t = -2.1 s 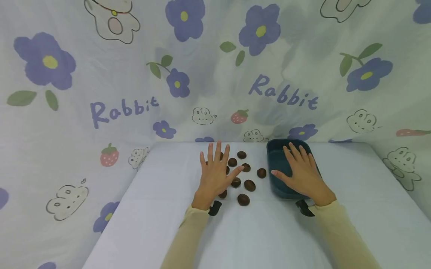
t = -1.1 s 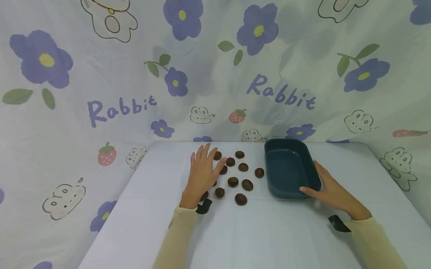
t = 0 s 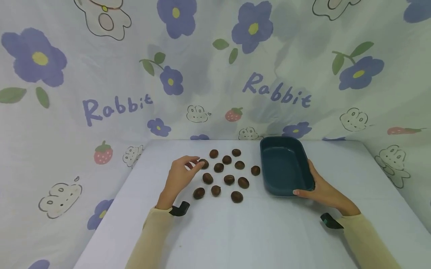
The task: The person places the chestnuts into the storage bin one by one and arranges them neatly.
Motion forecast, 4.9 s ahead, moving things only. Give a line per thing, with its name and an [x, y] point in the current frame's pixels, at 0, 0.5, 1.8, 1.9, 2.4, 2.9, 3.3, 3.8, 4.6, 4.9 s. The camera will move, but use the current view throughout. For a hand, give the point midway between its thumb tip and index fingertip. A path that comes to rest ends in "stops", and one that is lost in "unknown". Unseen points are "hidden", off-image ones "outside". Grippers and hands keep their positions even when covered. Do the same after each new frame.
brown chestnut: [199, 194] [199, 194] [199, 192] [199, 190] [209, 181] [225, 172] [242, 168] [260, 166] [285, 171] [291, 173]
left hand: [194, 162] [187, 184] [191, 195] [191, 194] [200, 185] [217, 176] [233, 171] [252, 169] [278, 172] [284, 175]

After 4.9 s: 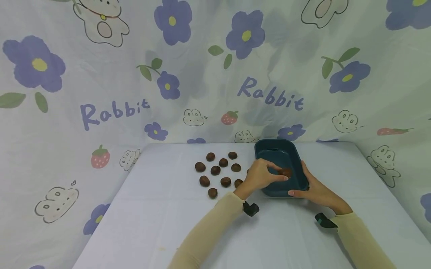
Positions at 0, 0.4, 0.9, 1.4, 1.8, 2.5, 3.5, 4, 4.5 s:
brown chestnut: [286, 173] [288, 178] [290, 180] [289, 185] stops
left hand: [279, 176] [282, 179] [283, 183] [282, 188] [282, 189] [279, 179] [199, 151] [189, 156] [190, 163]

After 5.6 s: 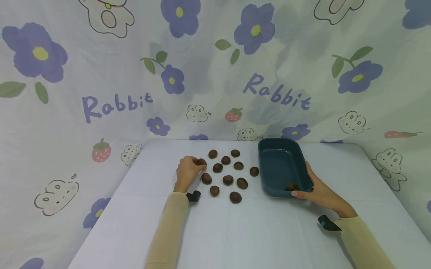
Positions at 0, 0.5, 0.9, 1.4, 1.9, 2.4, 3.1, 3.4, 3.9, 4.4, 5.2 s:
brown chestnut: [201, 163] [200, 159] [204, 155] [213, 154] [228, 154] [251, 159] [267, 168] [272, 172] [275, 178] [277, 183] [279, 185]
left hand: [194, 164] [193, 161] [197, 158] [205, 156] [221, 158] [243, 162] [260, 170] [265, 174] [269, 181] [271, 185] [273, 189]

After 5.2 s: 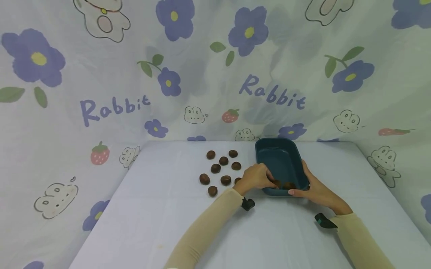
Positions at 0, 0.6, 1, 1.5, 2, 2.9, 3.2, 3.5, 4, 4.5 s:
brown chestnut: [205, 179] [205, 179] [205, 179] [205, 179] [205, 179] [204, 178] [204, 178] [204, 178] [203, 169] [207, 159]
left hand: [270, 188] [268, 182] [237, 160] [205, 151] [195, 159] [196, 177] [196, 179] [197, 180] [196, 172] [199, 161]

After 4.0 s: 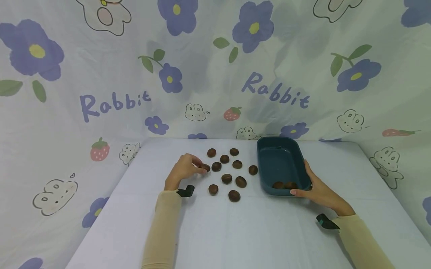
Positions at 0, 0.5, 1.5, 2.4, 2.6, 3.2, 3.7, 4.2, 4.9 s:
brown chestnut: [205, 167] [208, 158] [225, 154] [254, 160] [259, 163] [267, 172] [270, 178] [271, 181] [270, 183]
left hand: [197, 170] [200, 159] [217, 155] [246, 163] [251, 165] [260, 173] [265, 181] [265, 183] [264, 185]

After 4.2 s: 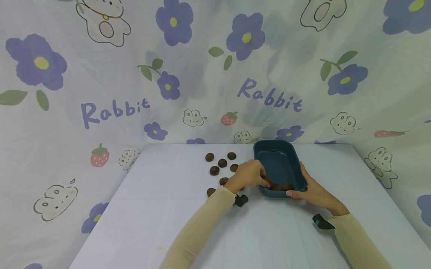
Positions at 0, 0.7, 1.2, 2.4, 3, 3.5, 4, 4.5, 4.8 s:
left hand: [261, 185] [261, 187] [263, 189] [225, 161] [208, 179] [205, 192] [206, 193] stops

